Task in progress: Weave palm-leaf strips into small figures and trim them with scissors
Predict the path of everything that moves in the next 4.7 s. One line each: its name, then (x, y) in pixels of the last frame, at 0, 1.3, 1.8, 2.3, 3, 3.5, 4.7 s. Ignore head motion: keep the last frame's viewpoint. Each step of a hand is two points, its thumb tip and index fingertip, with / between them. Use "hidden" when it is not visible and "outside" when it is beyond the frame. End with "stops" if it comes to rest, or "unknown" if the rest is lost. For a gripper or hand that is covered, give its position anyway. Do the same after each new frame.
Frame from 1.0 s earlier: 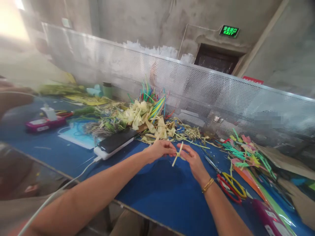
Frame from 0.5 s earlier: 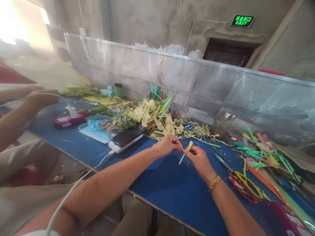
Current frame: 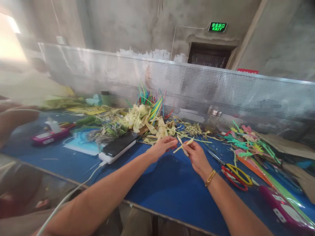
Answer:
small woven leaf figure: (183, 146) (177, 150) (178, 149) (183, 140) (177, 146) (177, 152) (181, 144)
left hand: (178, 142)/(178, 143) (183, 152)/(178, 152) (179, 146)/(179, 149) (180, 149)/(182, 138) (180, 148)/(179, 142) unknown
right hand: (183, 145)/(183, 145) (182, 145)/(184, 151) (187, 142)/(186, 146) (182, 144)/(181, 147) (183, 146)/(183, 148) (182, 147)/(183, 148) (189, 142)/(189, 146)

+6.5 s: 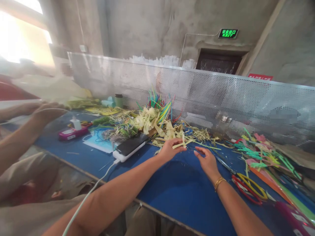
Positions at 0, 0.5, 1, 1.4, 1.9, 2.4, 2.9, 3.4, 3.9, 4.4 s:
small woven leaf figure: (182, 144) (181, 143) (183, 145) (182, 148) (182, 147) (185, 149) (182, 148) (182, 150) (183, 150) (181, 151)
left hand: (188, 149)/(186, 144) (185, 142)/(180, 148) (186, 147)/(180, 151) (186, 145)/(183, 151) (188, 152)/(187, 154) (189, 156)/(185, 160) (188, 149)/(187, 147) (189, 154)/(185, 151) (189, 150)/(186, 151) (186, 152)/(185, 153)
right hand: (195, 152)/(195, 148) (200, 146)/(198, 144) (184, 143)/(183, 140) (185, 142)/(185, 143) (183, 149)/(184, 147) (187, 145)/(187, 147) (185, 145)/(184, 147) (185, 146)/(185, 148) (187, 144)/(187, 147) (184, 147)/(184, 149)

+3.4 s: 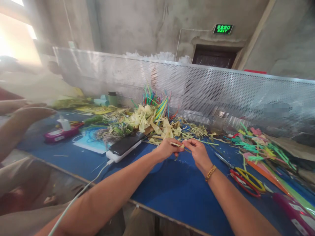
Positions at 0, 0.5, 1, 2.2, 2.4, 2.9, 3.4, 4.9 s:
small woven leaf figure: (179, 147) (181, 147) (179, 148) (181, 154) (180, 153) (176, 154) (177, 151) (177, 151)
small curled leaf scrap: hidden hidden hidden hidden hidden hidden (180, 141) (202, 148)
left hand: (186, 151)/(183, 147) (186, 147)/(184, 148) (184, 149)/(183, 150) (183, 153)/(180, 151) (183, 155)/(180, 154) (180, 150)/(176, 142) (179, 138)/(181, 143) (178, 149)/(178, 151)
right hand: (183, 142)/(183, 145) (184, 141)/(184, 143) (181, 144)/(182, 146) (192, 140)/(190, 144) (192, 142)/(191, 144) (185, 137)/(185, 138) (181, 146)/(181, 148) (200, 144)/(203, 142)

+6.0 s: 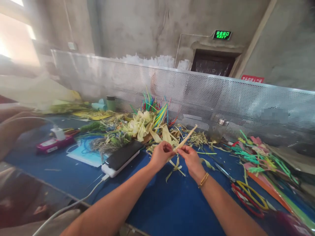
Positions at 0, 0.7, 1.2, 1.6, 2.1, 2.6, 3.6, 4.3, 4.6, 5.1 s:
broad pale leaf strip: (184, 142) (178, 163) (181, 164) (178, 157) (174, 160) (176, 156) (172, 147) (163, 144) (159, 142) (164, 147)
left hand: (177, 154)/(172, 148) (176, 145)/(174, 150) (178, 146)/(174, 152) (179, 150)/(174, 151) (181, 152)/(178, 152) (174, 152)/(173, 147) (165, 137)/(163, 141) (158, 135)/(158, 137) (156, 134)/(157, 136) (164, 138)/(164, 141)
right hand: (177, 149)/(177, 150) (183, 151)/(178, 150) (178, 151)/(177, 156) (179, 154)/(177, 154) (175, 155)/(176, 151) (176, 153)/(176, 153) (182, 149)/(183, 155) (181, 153)/(181, 157) (192, 152)/(192, 155) unknown

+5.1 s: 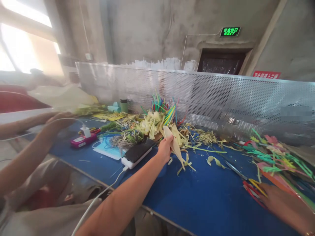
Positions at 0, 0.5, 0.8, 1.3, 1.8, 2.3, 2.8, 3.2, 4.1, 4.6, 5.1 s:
broad pale leaf strip: (174, 144) (176, 146) (173, 141) (184, 140) (186, 146) (186, 143) (181, 151) (181, 150) (176, 154) (176, 157) (179, 154)
red and yellow scissors: (252, 178) (252, 175) (259, 162) (215, 157) (217, 159) (216, 160) (211, 160) (211, 160) (211, 161) (214, 160) (220, 157)
left hand: (174, 135)/(174, 138) (178, 138)/(178, 139) (179, 137)/(179, 139) (190, 139)/(185, 146) (195, 142)/(194, 148) (194, 142)/(192, 146) (190, 146)/(190, 150) (190, 143)/(191, 149) (189, 145)/(189, 149) (189, 143)/(189, 149) (188, 142)/(188, 148)

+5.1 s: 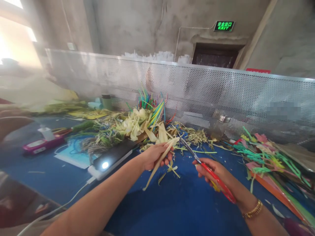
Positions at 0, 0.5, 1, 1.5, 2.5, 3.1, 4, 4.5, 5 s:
broad pale leaf strip: (161, 159) (161, 165) (161, 167) (166, 166) (163, 160) (158, 149) (174, 160) (176, 152) (178, 147)
red and yellow scissors: (205, 167) (202, 172) (200, 173) (201, 172) (209, 162) (219, 171) (227, 188) stops
left hand: (172, 145)/(173, 151) (177, 154)/(177, 163) (178, 151)/(177, 166) (182, 155)/(180, 165) (178, 147)/(175, 154) (163, 134)/(160, 137) (174, 143)/(171, 144) (178, 154)/(175, 149) (176, 148)/(169, 153)
right hand: (195, 166)/(193, 165) (195, 171)/(187, 170) (192, 177)/(187, 167) (191, 172)/(186, 168) (201, 160)/(205, 158) (218, 168)/(220, 169) (177, 150)/(178, 145) (179, 148)/(181, 152) (198, 138)/(200, 139)

